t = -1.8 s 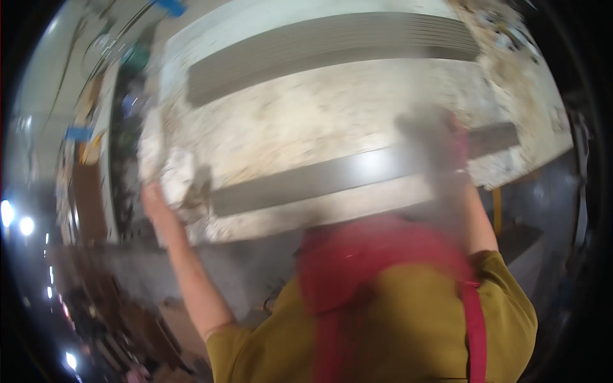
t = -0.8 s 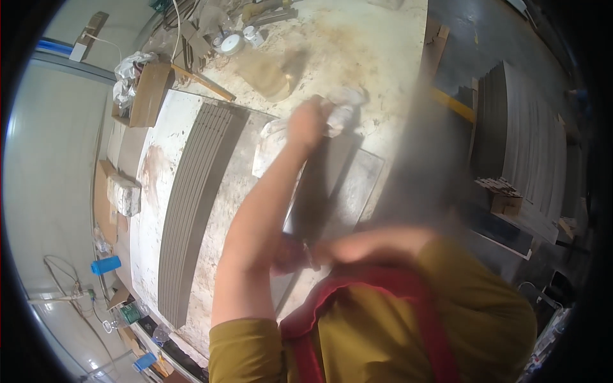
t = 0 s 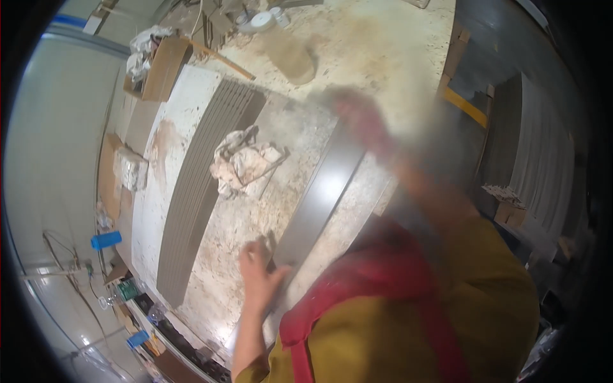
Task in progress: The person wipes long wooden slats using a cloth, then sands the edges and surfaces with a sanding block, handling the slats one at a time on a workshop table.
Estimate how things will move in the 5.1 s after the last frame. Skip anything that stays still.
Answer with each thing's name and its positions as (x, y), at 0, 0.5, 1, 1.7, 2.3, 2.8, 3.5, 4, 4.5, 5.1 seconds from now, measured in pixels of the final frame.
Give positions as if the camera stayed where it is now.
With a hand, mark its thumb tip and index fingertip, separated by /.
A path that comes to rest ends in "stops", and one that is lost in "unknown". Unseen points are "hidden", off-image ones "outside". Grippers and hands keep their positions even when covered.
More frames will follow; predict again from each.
white cloth rag: (246, 165) (246, 165) (246, 165) (246, 165) (260, 192) (236, 274) stops
sanding block: (328, 98) (306, 109) (284, 121) (287, 123) (288, 115) (279, 119) (285, 115) (290, 104) (320, 76) (326, 68)
long grey wooden slat: (308, 220) (289, 231) (292, 249) (279, 266) (290, 248) stops
long grey wooden slat: hidden hidden hidden hidden hidden (209, 200) (214, 199) (215, 210) (245, 206) (264, 180)
long grey wooden slat: hidden hidden hidden hidden hidden hidden (224, 186) (218, 194) (217, 200) (217, 200)
left hand: (282, 263)/(255, 238) (268, 277)/(261, 263) (275, 274)/(268, 257) (290, 288)/(261, 268) (260, 217)/(253, 201) (211, 219)/(185, 209) (203, 238)/(192, 232) (211, 242)/(206, 236) (240, 226)/(231, 219) (259, 197)/(247, 198)
right hand: (330, 110)/(322, 102) (341, 83)/(332, 69) (291, 132)/(288, 118) (290, 125)/(289, 112) (298, 123)/(293, 110) (292, 125)/(290, 111) (294, 118)/(291, 105) (304, 102)/(296, 97) (324, 79)/(327, 71) (332, 77)/(333, 71)

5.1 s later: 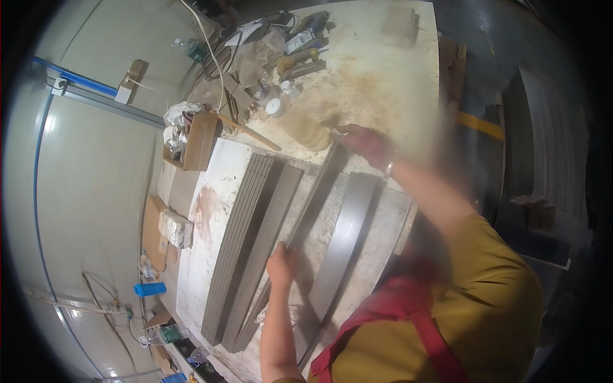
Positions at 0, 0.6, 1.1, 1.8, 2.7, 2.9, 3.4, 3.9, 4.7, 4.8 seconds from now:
sanding block: (337, 133) (342, 134) (261, 235) (238, 354) (236, 363) (238, 361) (242, 357) (247, 353) (289, 269) (297, 262)
long grey wooden slat: (299, 235) (296, 239) (268, 294) (267, 282) (273, 282) (277, 279) (284, 279) (286, 291) (294, 263) (298, 257)
left hand: (296, 250)/(286, 251) (300, 243)/(289, 247) (262, 311)/(256, 312) (264, 295)/(258, 286) (274, 296)/(272, 293) (281, 296)/(279, 292) (289, 297)/(282, 284) (278, 299)/(275, 290) (303, 272)/(284, 258) (308, 268)/(288, 254)
right hand: (342, 141)/(344, 134) (347, 133)/(349, 126) (265, 236)/(262, 227) (242, 360)/(240, 354) (235, 362)/(240, 362) (224, 362)/(225, 362) (220, 332)/(218, 326) (251, 354)/(248, 353) (297, 269)/(288, 258) (306, 258)/(296, 247)

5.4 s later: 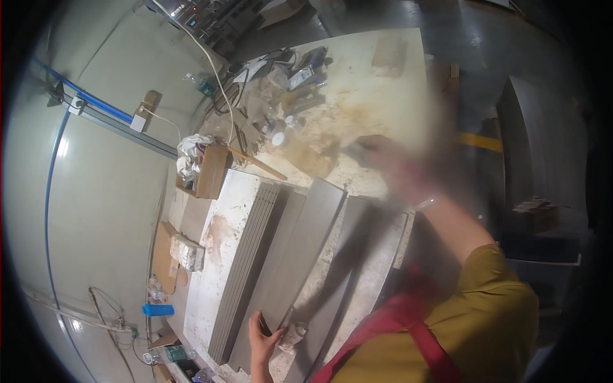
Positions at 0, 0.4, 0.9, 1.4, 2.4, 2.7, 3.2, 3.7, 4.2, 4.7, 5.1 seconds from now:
white cloth rag: (293, 337) (293, 337) (293, 337) (293, 337) outside outside outside outside outside outside outside
sanding block: (355, 152) (329, 181) (373, 150) (353, 180) (322, 223) (328, 212) (327, 219) (275, 315) outside (286, 350) (283, 361)
long grey wooden slat: (287, 273) (292, 274) (282, 276) (317, 319) (308, 362) (310, 359) (309, 358) (307, 355) (304, 368) (310, 351) (307, 351)
left hand: (284, 332)/(261, 314) (286, 328)/(264, 311) (280, 332)/(260, 315) (331, 333)/(305, 321) outside outside outside outside outside outside outside
right hand: (363, 154)/(356, 143) (343, 185)/(333, 174) (386, 147)/(371, 138) (326, 243)/(317, 234) (326, 222)/(320, 212) (333, 213)/(327, 203) (329, 219)/(325, 208) (279, 316)/(274, 311) outside (293, 344)/(284, 348) (284, 344)/(276, 338)

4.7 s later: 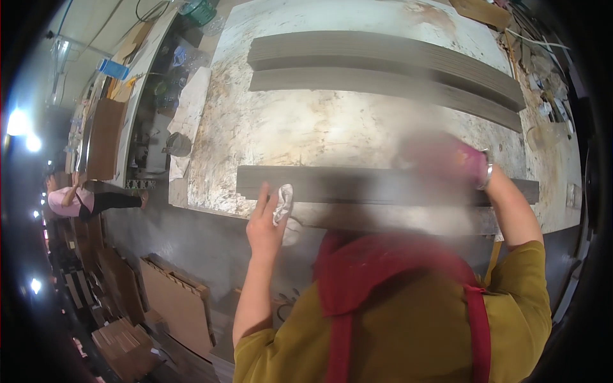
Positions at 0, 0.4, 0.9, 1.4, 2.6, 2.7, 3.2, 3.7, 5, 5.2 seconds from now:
white cloth rag: (284, 211) (250, 189) (277, 182) (276, 183) (304, 155) (365, 80) (521, 197) (431, 115) (424, 127) (424, 127)
sanding block: (402, 161) (375, 162) (340, 164) hidden (504, 163) (496, 161) (499, 164) (503, 166) (545, 194) (553, 207)
long grey wooden slat: (383, 185) (391, 186) (399, 185) (420, 189) (396, 163) (445, 177) (446, 187) stops
long grey wooden slat: (393, 84) (393, 84) (393, 84) (393, 84) (393, 84) (393, 84) (393, 84) (393, 84) (388, 90) (429, 102)
left hand: (284, 215)/(275, 194) (245, 177)/(240, 172) (276, 168)/(265, 163) (273, 168)/(262, 161) (314, 122)/(302, 122) (363, 75)/(354, 78) (530, 197)/(528, 187) (441, 115)/(433, 102) (384, 117)/(380, 71) (391, 127)/(399, 89)
right hand: (423, 170)/(410, 158) (435, 163)/(431, 146) (346, 177)/(347, 172) (402, 181)/(399, 173) (501, 170)/(504, 158) (495, 169)/(496, 157) (494, 178)/(497, 167) (501, 175)/(504, 165) (549, 202)/(547, 192) (556, 215)/(554, 207)

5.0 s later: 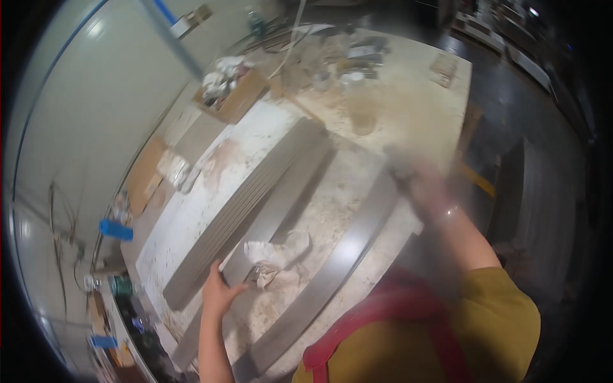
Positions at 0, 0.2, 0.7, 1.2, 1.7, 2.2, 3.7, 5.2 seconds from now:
sanding block: (397, 160) (419, 148) (416, 124) (401, 131) (408, 127) (413, 130) (387, 118) (390, 115)
long grey wooden slat: (251, 244) (275, 224) (324, 235) (321, 240) (317, 240) (324, 237) (246, 262) (239, 237)
left hand: (247, 289)/(220, 264) (246, 302)/(226, 281) (295, 300)/(285, 294) (298, 300)/(288, 293) (294, 301)/(286, 298) (320, 285)/(307, 270) (244, 280)/(249, 297) (260, 270)/(259, 276)
right hand: (407, 161)/(399, 153) (429, 147)/(421, 142) (422, 122)/(417, 119) (408, 132)/(401, 132) (413, 130)/(411, 129) (416, 131)/(413, 130) (397, 119)/(384, 115) (398, 121)/(390, 113)

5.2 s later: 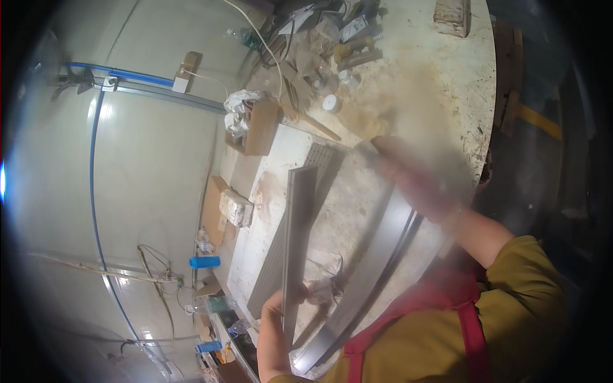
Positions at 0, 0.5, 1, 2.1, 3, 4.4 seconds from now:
sanding block: (370, 154) (390, 157) (392, 170) (327, 256) (285, 316) (294, 368)
long grey wooden slat: (294, 259) (329, 257) (330, 256) (360, 280) (325, 333) (322, 318)
left hand: (302, 293)/(304, 295) (320, 297)/(322, 305) (325, 289)/(330, 294) (346, 286)/(343, 292) (346, 328)/(319, 317) (340, 323)/(324, 318)
right hand: (379, 161)/(374, 145) (402, 168)/(400, 145) (417, 188)/(413, 166) (335, 262)/(330, 249) (286, 321)/(282, 312) (289, 369)/(295, 367)

